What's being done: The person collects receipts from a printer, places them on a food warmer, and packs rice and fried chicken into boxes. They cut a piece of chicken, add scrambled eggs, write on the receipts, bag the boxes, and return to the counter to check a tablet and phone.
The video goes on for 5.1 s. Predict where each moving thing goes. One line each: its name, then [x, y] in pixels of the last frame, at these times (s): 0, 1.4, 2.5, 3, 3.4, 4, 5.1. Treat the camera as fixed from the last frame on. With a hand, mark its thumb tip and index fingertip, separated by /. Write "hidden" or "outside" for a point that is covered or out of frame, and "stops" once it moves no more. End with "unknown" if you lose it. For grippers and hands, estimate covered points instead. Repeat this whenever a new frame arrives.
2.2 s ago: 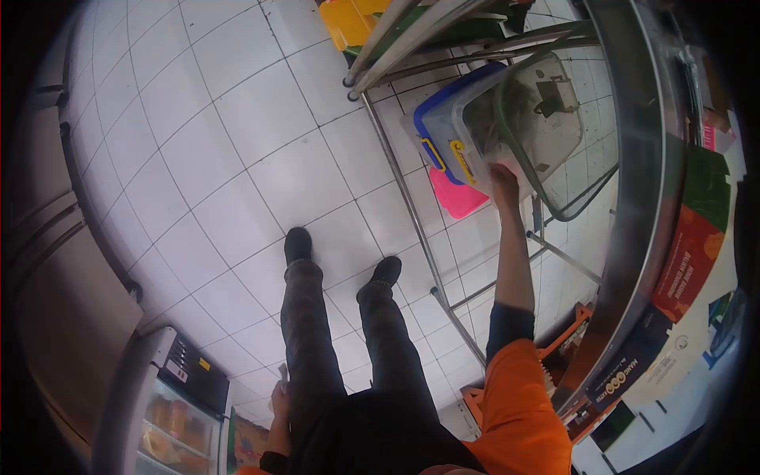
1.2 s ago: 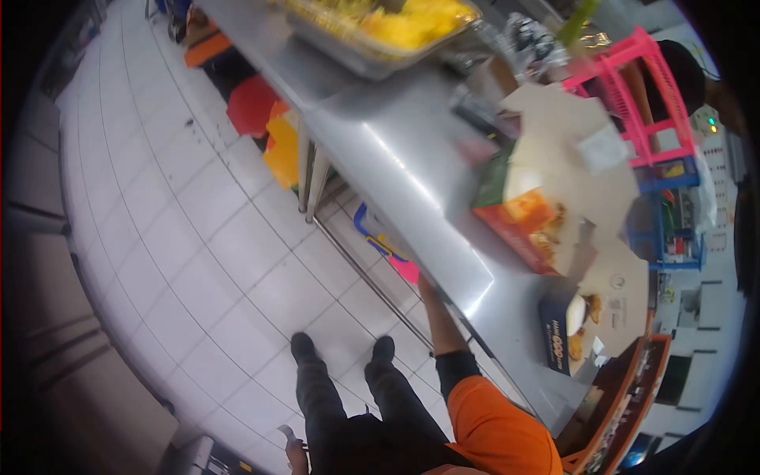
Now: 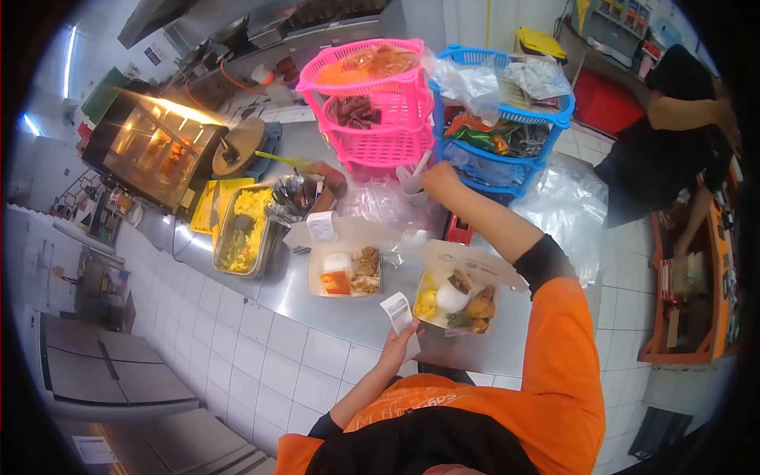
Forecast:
orange Mang Katsu meal box: [457, 297] [457, 297] [457, 297] [465, 289] [477, 291] [461, 319] [443, 320]
white paper receipt: [400, 321] [382, 301] [379, 304] [389, 300] [376, 280] stops
black pen: hidden [420, 321] [428, 334] [418, 320] [409, 305] [395, 283] [395, 283]
left hand: [413, 319]/[413, 310] [387, 329]/[394, 288] [386, 330]/[394, 288] [403, 314]/[412, 288] [449, 276]/[455, 234] [446, 334]/[433, 294] [408, 305]/[403, 301]
right hand: [430, 183]/[430, 181] [396, 301]/[402, 310] [404, 317]/[409, 325] [458, 277]/[457, 264] [483, 305]/[483, 292] [474, 316]/[499, 292] [471, 319]/[482, 300]

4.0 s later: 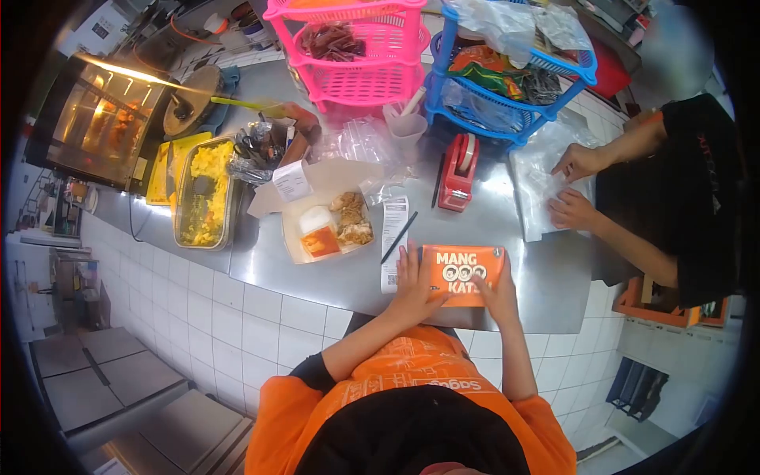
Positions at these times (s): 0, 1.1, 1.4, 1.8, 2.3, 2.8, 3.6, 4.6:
orange Mang Katsu meal box: [461, 274] [446, 281] [441, 289] [443, 287] [441, 289] [440, 296] [437, 306] [425, 266]
left hand: [450, 294]/[435, 251] [411, 267]/[402, 261] [404, 293]/[399, 264] [408, 278]/[388, 251] [410, 284]/[398, 258] [422, 305]/[428, 258] [427, 316]/[444, 292] [427, 282]/[426, 255]
right hand: [478, 273]/[503, 247] [482, 279]/[489, 256] [471, 296]/[486, 263] [491, 288]/[504, 263] [474, 291]/[488, 264] [454, 317]/[441, 292] [475, 175]/[465, 181] [436, 279]/[436, 282]

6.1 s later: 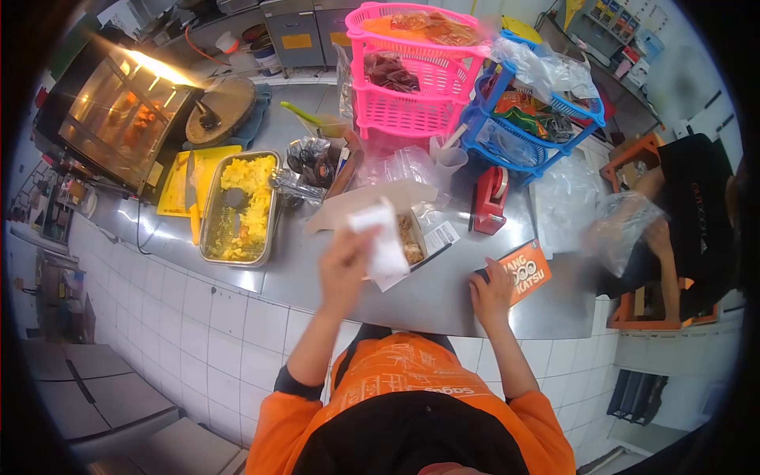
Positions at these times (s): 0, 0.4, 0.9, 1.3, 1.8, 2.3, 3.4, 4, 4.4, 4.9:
white paper receipt: [437, 235] [437, 235] [437, 235] [454, 249] [533, 263] [529, 266] [520, 203] stops
white paper receipt: [380, 242] [412, 307] [426, 288] [422, 293] [423, 293] [425, 291] [430, 294] stops
black pen: hidden [427, 265] [475, 292] [461, 261] [544, 264] [539, 259] [464, 305] [445, 307] [462, 309] [467, 303]
left hand: [367, 246]/[373, 226] [409, 311]/[406, 276] [423, 299]/[425, 266] [417, 306]/[418, 271] [418, 308]/[420, 274] [422, 306]/[422, 265] [428, 313]/[424, 265] stops
right hand: [471, 282]/[468, 275] [443, 274]/[438, 262] [468, 301]/[472, 280] [450, 253]/[463, 255] [538, 264]/[545, 258] [533, 254]/[540, 249] [458, 296]/[456, 292] [429, 292]/[434, 300] [441, 294]/[443, 303] [445, 293]/[453, 304]

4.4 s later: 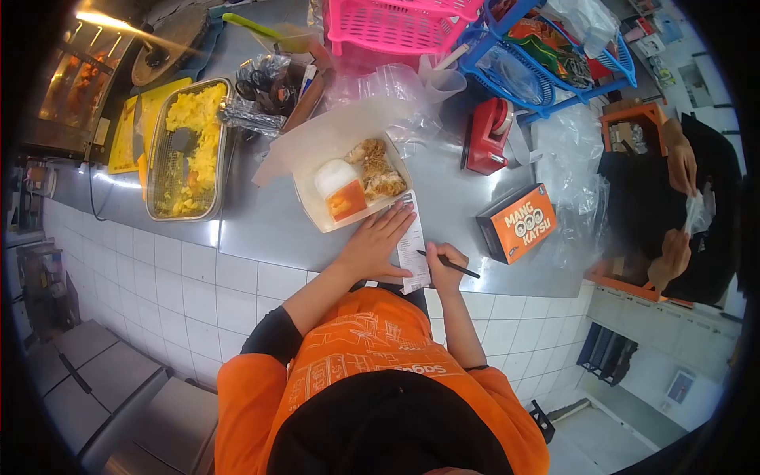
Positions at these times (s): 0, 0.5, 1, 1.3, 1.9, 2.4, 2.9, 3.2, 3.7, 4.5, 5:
red chicken meal box: [350, 179] [350, 179] [350, 179] [350, 179] [360, 180] [333, 217] [358, 231] [356, 228] [366, 227] [397, 214] [404, 203]
white paper receipt: [412, 243] [412, 244] [411, 237] [410, 237] [437, 166] [438, 153] stops
black pen: [451, 265] [457, 256] [462, 149] stops
left hand: [410, 271]/[412, 211] [409, 272]/[412, 211] [398, 262]/[408, 239] [388, 259]/[399, 260] [355, 204]/[352, 157] [326, 232]/[287, 198] [305, 209]/[310, 200] [320, 232]/[306, 206] [339, 255]/[347, 206] [397, 243]/[407, 211] [408, 232]/[409, 198]
right hand: [426, 243]/[429, 253] [431, 241]/[440, 254] [413, 237]/[432, 245] [413, 236]/[432, 246] [434, 169]/[462, 143] [359, 225]/[385, 189] [413, 211]/[419, 178] [381, 230]/[398, 192] [388, 259]/[363, 240] [498, 167]/[489, 166] [416, 228]/[413, 232]

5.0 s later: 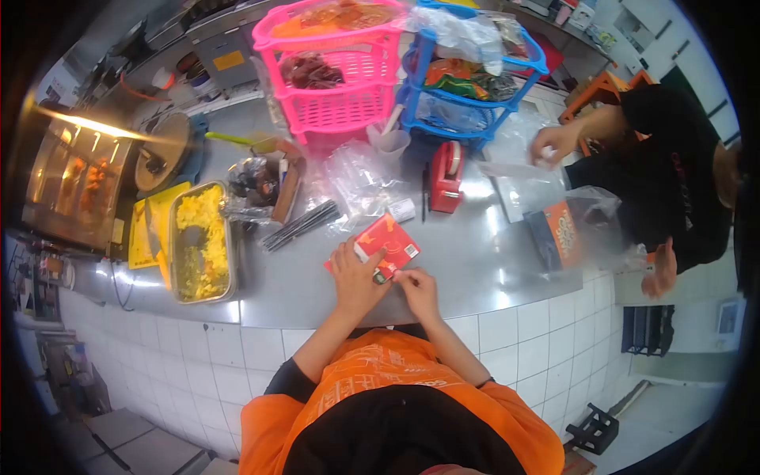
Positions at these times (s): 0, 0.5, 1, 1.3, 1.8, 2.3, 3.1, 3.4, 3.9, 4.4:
red chicken meal box: [378, 253] [377, 251] [377, 249] [378, 254] [396, 282] [404, 283] [423, 296] stops
clear plastic bag: hidden hidden [528, 163] [525, 167] [524, 160] [529, 162] [466, 274] [469, 283] [449, 294] [421, 323]
clear plastic bag: hidden hidden hidden hidden hidden hidden hidden hidden [517, 185] [543, 217]
left hand: [390, 276]/[382, 248] [396, 271]/[385, 248] [396, 270]/[383, 245] [397, 275]/[386, 250] [409, 305]/[406, 277] [453, 299]/[451, 267] [470, 265]/[469, 261] [442, 275]/[443, 281] [378, 277]/[410, 260] [377, 350]/[384, 296]
right hand: [398, 271]/[398, 276] [506, 193]/[508, 189] [533, 182]/[534, 183] [531, 196]/[536, 195] [527, 195]/[530, 192] [549, 153]/[549, 155] [481, 268]/[475, 258] [484, 241]/[473, 241] [532, 169]/[537, 158] [434, 294]/[388, 279]

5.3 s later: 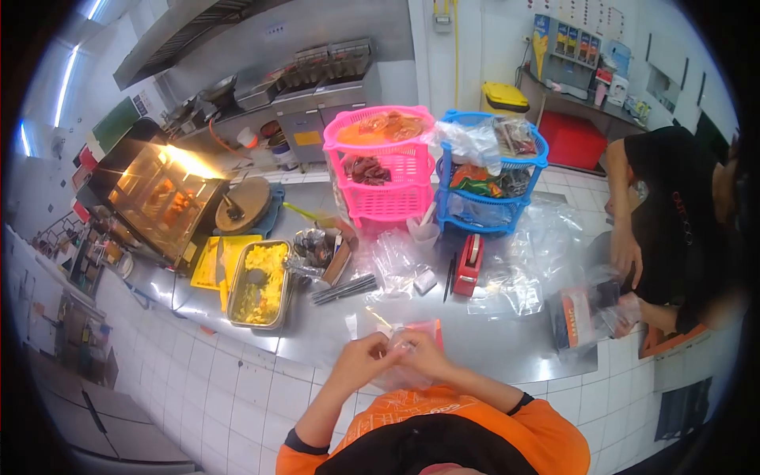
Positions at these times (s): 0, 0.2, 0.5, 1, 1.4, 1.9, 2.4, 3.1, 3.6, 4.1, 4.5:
red chicken meal box: [422, 336] [422, 336] [422, 336] [422, 336] [422, 336] [422, 336] [422, 336] [422, 336] [422, 336] [389, 344] [381, 327]
clear plastic bag: [389, 350] [397, 347] [408, 336] [393, 342] [376, 317] [334, 338] [403, 281] [446, 234] [444, 224] [304, 337] [291, 342]
thin clear plastic glove: hidden hidden hidden [470, 143] [470, 143] [456, 139] [467, 143] [509, 103] [474, 221] hidden hidden
left hand: [389, 348]/[377, 344] [394, 344]/[391, 352] [349, 341]/[346, 347] [359, 339]/[358, 344] [336, 340]/[333, 349] [283, 330]/[282, 323] [410, 214]/[433, 202] [454, 174]/[476, 148] [395, 241]/[417, 216] [270, 310]/[265, 314] [264, 310]/[272, 300]
right hand: [390, 352]/[391, 346] [390, 357]/[397, 351] [456, 301]/[463, 301] [419, 323]/[417, 315] [417, 302]/[419, 284] [458, 137]/[464, 134] [474, 130]/[480, 130] [536, 99]/[528, 99] [473, 217]/[478, 206] [405, 359]/[384, 325] [370, 369]/[363, 321]

